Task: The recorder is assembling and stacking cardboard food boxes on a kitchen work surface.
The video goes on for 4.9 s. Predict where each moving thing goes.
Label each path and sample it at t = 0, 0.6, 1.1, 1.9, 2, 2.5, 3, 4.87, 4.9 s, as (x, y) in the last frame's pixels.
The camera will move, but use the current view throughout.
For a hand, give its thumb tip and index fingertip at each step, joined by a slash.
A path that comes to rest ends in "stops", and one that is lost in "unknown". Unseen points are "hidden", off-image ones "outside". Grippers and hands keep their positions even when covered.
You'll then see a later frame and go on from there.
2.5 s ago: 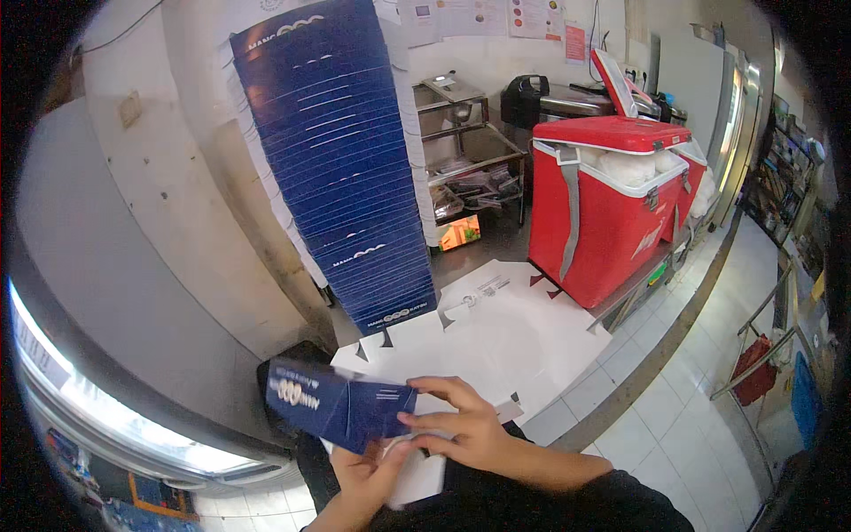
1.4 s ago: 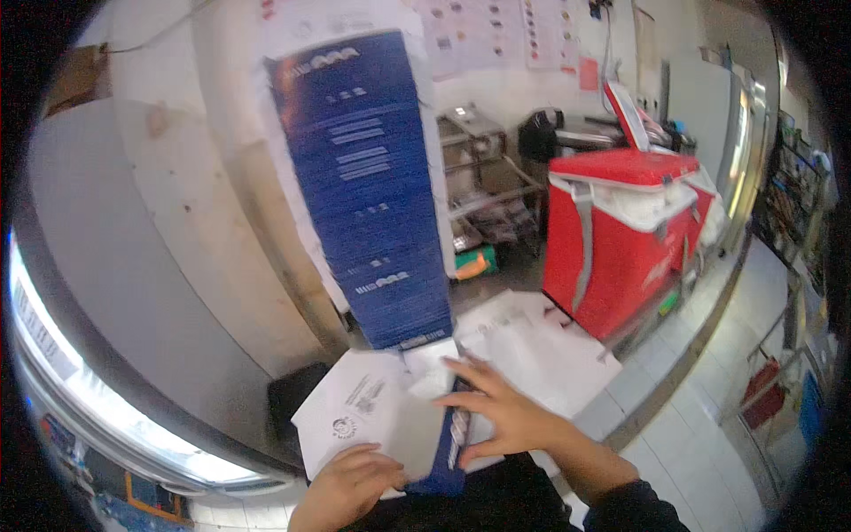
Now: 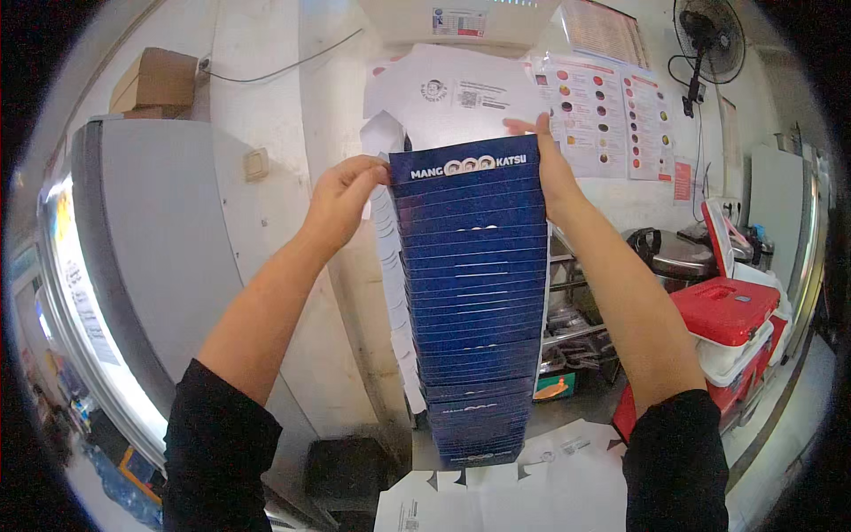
blue and orange cardboard food box: (465, 505) (465, 505) (465, 505) (465, 505) (465, 505) (472, 520) (473, 522) (416, 518) (417, 520)
left hand: (383, 173)/(390, 174) (378, 152)/(387, 157) (380, 154)/(388, 160) (361, 240)/(356, 226) (419, 385)/(414, 355) (471, 506)/(471, 464) (470, 485)/(468, 461) outside outside
right hand: (548, 110)/(516, 119) (520, 114)/(497, 126) (516, 112)/(499, 136) (553, 385)/(556, 361) (546, 471)/(547, 449) outside/(552, 500) outside/(549, 495) outside outside

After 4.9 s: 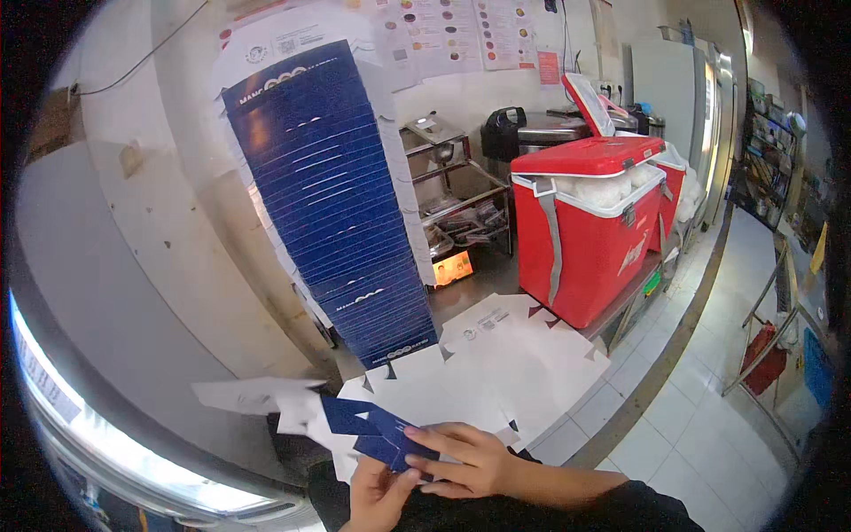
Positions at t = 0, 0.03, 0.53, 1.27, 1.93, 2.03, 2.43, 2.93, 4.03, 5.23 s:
blue and orange cardboard food box: (348, 423) (351, 425) (423, 393) (403, 406) (393, 395) (394, 416) (366, 434) (346, 417) (348, 445) (390, 423)
left hand: (393, 464)/(398, 443) (398, 467)/(401, 446) (385, 466)/(383, 449) (390, 475)/(386, 458) (390, 475)/(384, 468) (384, 474)/(378, 467) (362, 459)/(343, 430) (300, 452)/(309, 422) (361, 480)/(349, 466) (395, 482)/(384, 444)
right hand: (430, 475)/(421, 450) (431, 479)/(421, 455) (426, 426)/(416, 388) (407, 449)/(395, 444) (434, 425)/(422, 398) (439, 404)/(440, 358) (410, 469)/(390, 430) (393, 489)/(385, 473) (406, 483)/(394, 453) (412, 470)/(409, 459)

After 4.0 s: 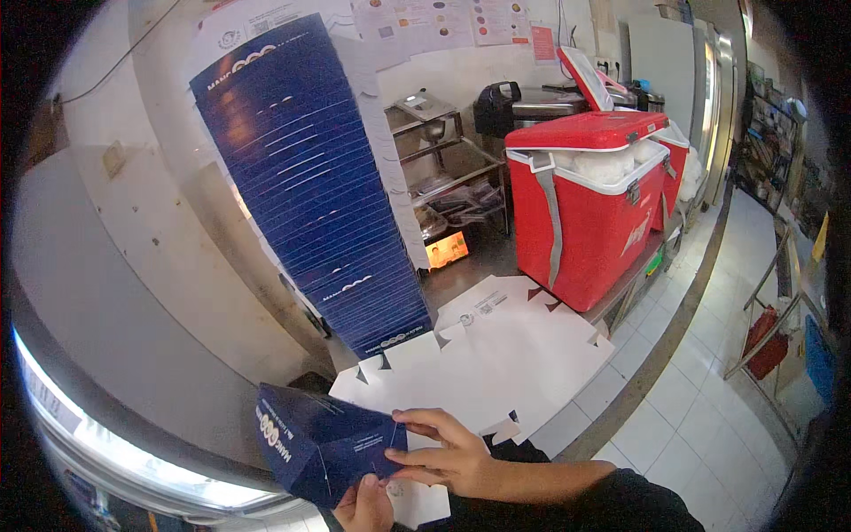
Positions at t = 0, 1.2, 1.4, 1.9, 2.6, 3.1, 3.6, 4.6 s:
blue and orange cardboard food box: (339, 446) (382, 420) (376, 422) (258, 133) (246, 30) (248, 43) (234, 46) (252, 43)
left hand: (357, 478)/(344, 464) (391, 479)/(378, 441) (375, 489)/(379, 479) (166, 287)/(124, 247) (178, 77)/(171, 76) (182, 80)/(201, 79) (191, 83)/(202, 88) (275, 297)/(264, 286)
right hand: (400, 484)/(385, 454) (407, 468)/(404, 456) (437, 455)/(426, 421) (415, 148)/(421, 107) (286, 17)/(305, 18) outside/(296, 11) outside/(294, 20) (450, 293)/(440, 251)

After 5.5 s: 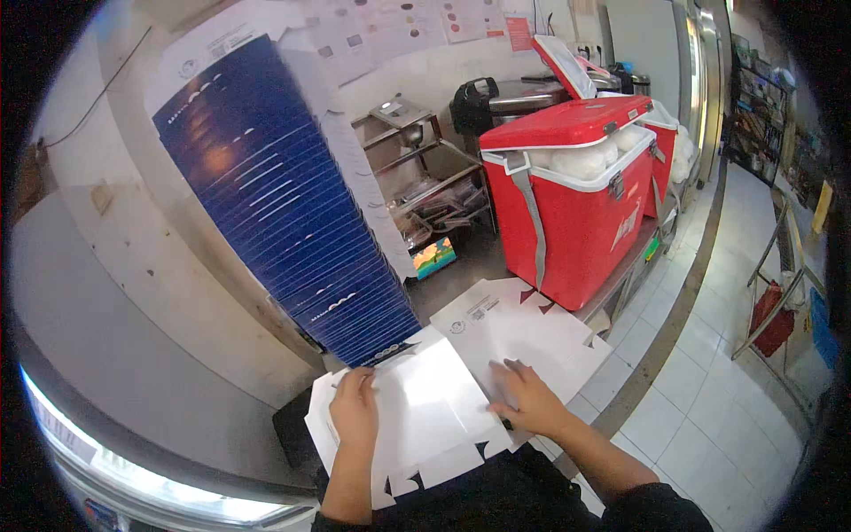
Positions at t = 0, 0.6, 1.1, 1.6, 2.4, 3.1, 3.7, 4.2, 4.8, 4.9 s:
blue and orange cardboard food box: (410, 415) (317, 463) (316, 422) (334, 448) (388, 421) (358, 464) (333, 464) (338, 467) (376, 433) (374, 435)
left hand: (369, 384)/(371, 379) (287, 467)/(281, 432) (346, 469)/(327, 442) (381, 475)/(367, 449) (398, 489)/(386, 474) (369, 490)/(327, 447) (337, 484)/(307, 459) (378, 486)/(347, 460) (395, 483)/(395, 460) (393, 481)/(383, 449)
right hand: (489, 409)/(491, 369) (389, 487)/(367, 473) (405, 489)/(377, 478) (402, 493)/(386, 462) (402, 463)/(394, 448) (402, 484)/(380, 440) (393, 501)/(369, 473) (406, 490)/(392, 468) (427, 461)/(422, 446) (424, 468)/(418, 456)

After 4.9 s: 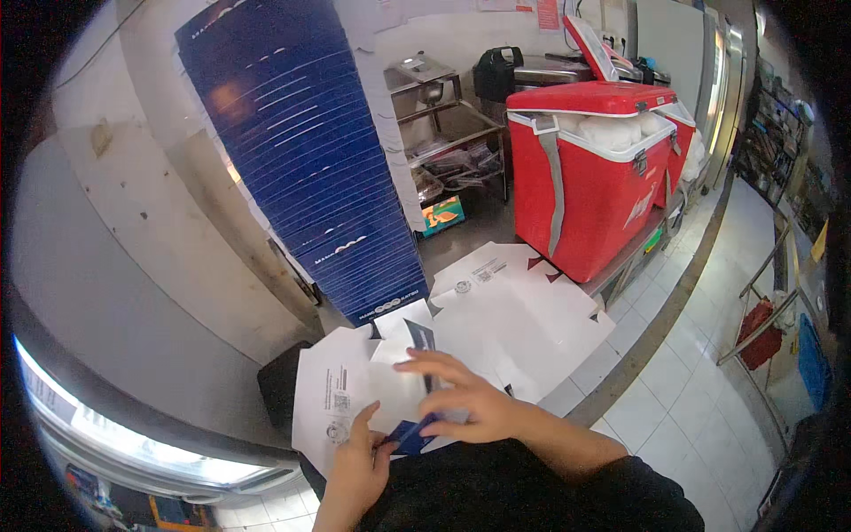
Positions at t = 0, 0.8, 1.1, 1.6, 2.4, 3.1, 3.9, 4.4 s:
blue and orange cardboard food box: (372, 392) (353, 381) (214, 41) outside outside outside (256, 15) (253, 14)
left hand: (389, 445)/(380, 409) (310, 457)/(309, 454) (120, 239)/(82, 205) (211, 49)/(184, 27) (174, 39)/(190, 36) (189, 29)/(202, 24) (194, 22)/(222, 37) (329, 342)/(318, 325)
right hand: (428, 430)/(423, 416) (481, 401)/(476, 377) (458, 93)/(482, 47) outside outside outside outside (465, 227)/(463, 199)

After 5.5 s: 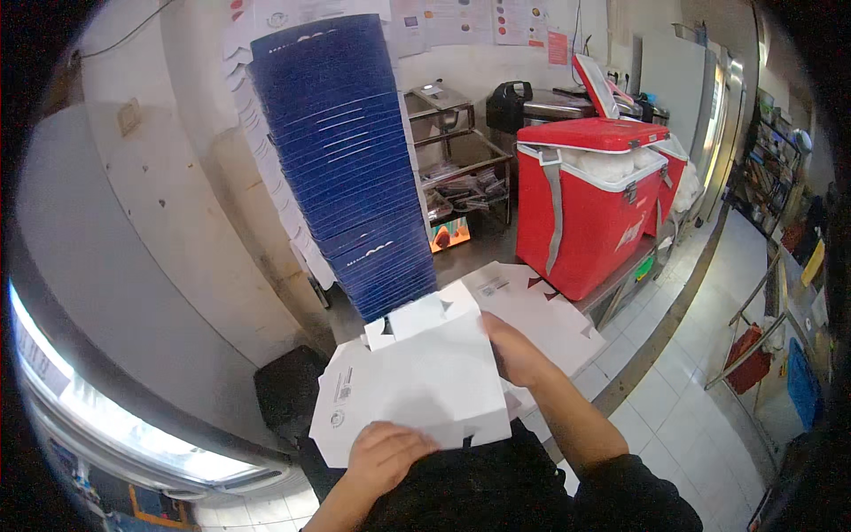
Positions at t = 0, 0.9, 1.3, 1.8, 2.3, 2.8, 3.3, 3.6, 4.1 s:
blue and orange cardboard food box: (419, 379) (322, 423) (340, 406) (341, 388) (426, 379) (412, 381) (372, 386) (342, 372) (335, 402)
left hand: (413, 443)/(424, 439) (333, 442)/(302, 412) (362, 441)/(345, 413) (384, 457)/(380, 436) (394, 450)/(393, 431) (388, 455)/(386, 439) (346, 425)/(350, 411) (310, 425)/(293, 399) (313, 417)/(321, 422)
right hand: (470, 333)/(460, 317) (429, 443)/(410, 430) (414, 460)/(410, 449) (425, 443)/(408, 421) (428, 415)/(427, 390) (437, 373)/(445, 320) (422, 389)/(414, 347) (397, 454)/(374, 429) (398, 450)/(378, 409)

